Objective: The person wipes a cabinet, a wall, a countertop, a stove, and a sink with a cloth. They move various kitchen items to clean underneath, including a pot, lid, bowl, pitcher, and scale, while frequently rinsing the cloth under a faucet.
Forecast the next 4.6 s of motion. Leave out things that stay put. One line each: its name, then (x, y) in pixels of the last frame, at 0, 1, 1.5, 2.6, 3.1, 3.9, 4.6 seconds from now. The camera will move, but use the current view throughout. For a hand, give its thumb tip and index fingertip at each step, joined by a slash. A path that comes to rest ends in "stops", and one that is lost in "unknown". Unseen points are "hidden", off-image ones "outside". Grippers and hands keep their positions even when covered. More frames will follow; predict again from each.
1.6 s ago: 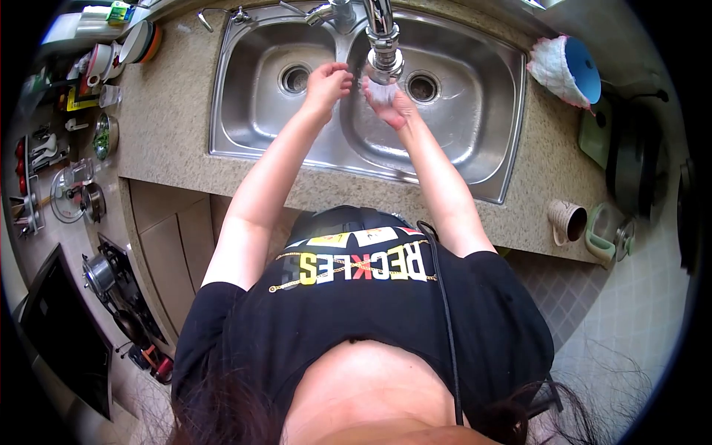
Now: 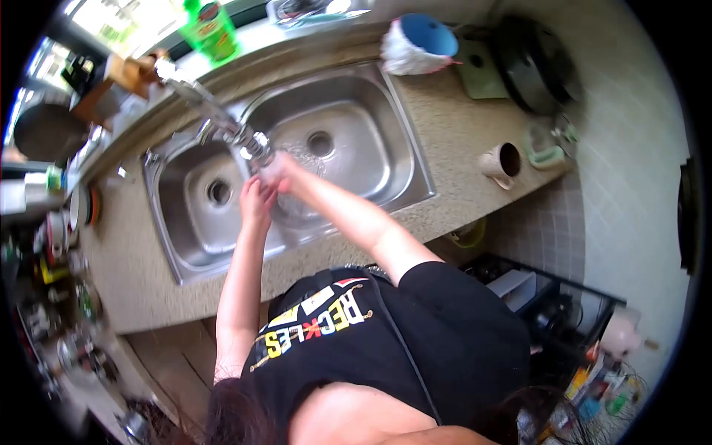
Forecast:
small white wiping cloth: (270, 174) (277, 169) (266, 173) (275, 161) (273, 164) (274, 181) (274, 199)
beige mug with dark interior: (501, 162) (501, 162) (501, 162) (501, 162) (499, 160) (184, 268) (138, 278)
left hand: (257, 179)/(258, 174) (242, 166)/(243, 161) (248, 165)/(264, 160) (266, 144)/(272, 142) (267, 154)/(272, 151) (282, 184)/(296, 178) (277, 213)/(281, 200)
right hand: (259, 176)/(251, 168) (273, 154)/(263, 148) (274, 142)/(261, 149) (453, 195)/(456, 187) (513, 174)/(504, 176) (197, 267)/(208, 272) (144, 276)/(151, 277)

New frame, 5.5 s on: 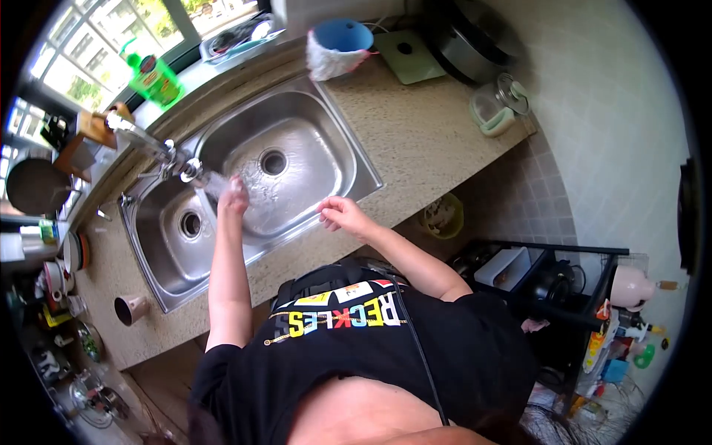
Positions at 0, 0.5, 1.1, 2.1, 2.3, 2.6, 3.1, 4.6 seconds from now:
small white wiping cloth: (236, 186) (263, 213) (290, 171) (387, 135) (368, 161) (347, 174) (366, 156) (465, 90)
green square kettle base: (408, 57) (408, 57) (408, 57) (408, 57) (408, 57) (408, 57) (408, 57) (433, 55)
left hand: (235, 176)/(235, 178) (251, 200)/(254, 205) (288, 167)/(287, 159) (379, 130)/(373, 137) (281, 202)/(274, 202) (158, 201)/(165, 204) (151, 185)/(155, 181) (416, 58)/(408, 65)
right hand: (323, 212)/(318, 212) (397, 181)/(391, 181) (504, 117)/(501, 123) (384, 141)/(377, 131) (366, 160)/(358, 155) (348, 175)/(338, 166) (370, 157)/(361, 147) (471, 81)/(466, 83)

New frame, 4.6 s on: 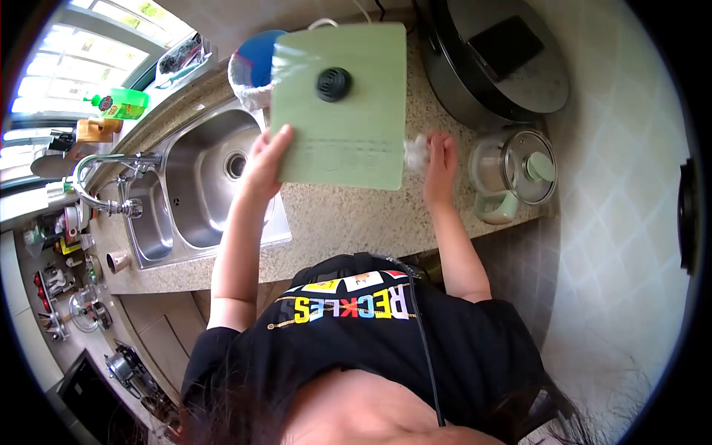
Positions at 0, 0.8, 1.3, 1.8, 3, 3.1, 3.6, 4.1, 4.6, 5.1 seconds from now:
small white wiping cloth: (417, 154) (394, 28) (347, 44) (321, 123) (312, 131) (322, 121) (398, 55) (408, 71) (417, 88) (427, 106)
green square kettle base: (338, 106) (264, 100) (251, 98) (238, 107) (243, 99) (247, 99) (262, 93) (297, 99) (306, 99) (315, 119)
left hand: (285, 125)/(297, 123) (195, 149)/(211, 136) (186, 145)/(208, 131) (180, 139)/(202, 127) (180, 121)/(203, 110) (183, 121)/(206, 110) (195, 121)/(217, 109) (230, 121)/(248, 115) (241, 127)/(260, 121) (259, 137)/(273, 131)
right hand: (433, 140)/(428, 140) (380, 40)/(398, 28) (329, 65)/(335, 55) (329, 122)/(330, 125) (296, 139)/(293, 142) (284, 161)/(285, 163) (384, 70)/(389, 64) (332, 119)/(326, 121) (392, 51)/(406, 39) (397, 122)/(408, 110)

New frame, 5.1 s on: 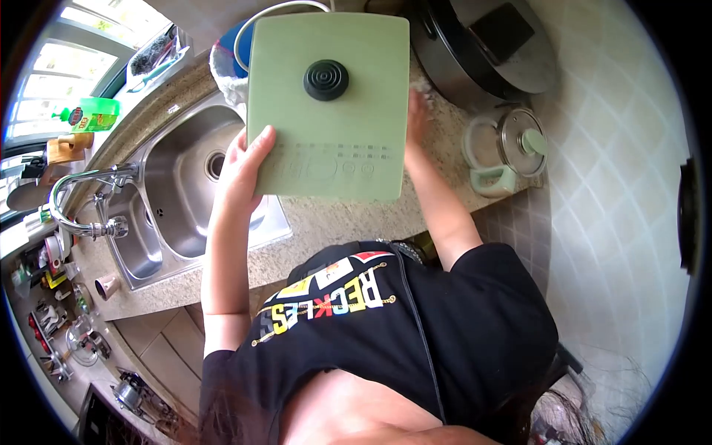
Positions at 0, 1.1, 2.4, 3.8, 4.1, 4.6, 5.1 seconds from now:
small white wiping cloth: (419, 88) (344, 165) (297, 82) (250, 188) (292, 64) (272, 170) (345, 141)
green square kettle base: (328, 106) (372, 58) stops
small blue bucket: (235, 49) (235, 49) (189, 108) (180, 193) (185, 144) (255, 98) hidden
white dishcloth with pink trim: (226, 83) (226, 83) (171, 136) (173, 217) (163, 167) (239, 105) hidden
left hand: (270, 128)/(279, 122) (354, 68)/(348, 78) (178, 144)/(182, 139) (178, 226)/(180, 218) (164, 174)/(169, 167) (213, 97)/(222, 92) (207, 89)/(202, 92)
right hand: (390, 106)/(400, 93) (323, 193)/(316, 178) (283, 110)/(287, 82) (258, 186)/(244, 196) (286, 74)/(292, 71) (284, 173)/(269, 171) (342, 140)/(351, 153)

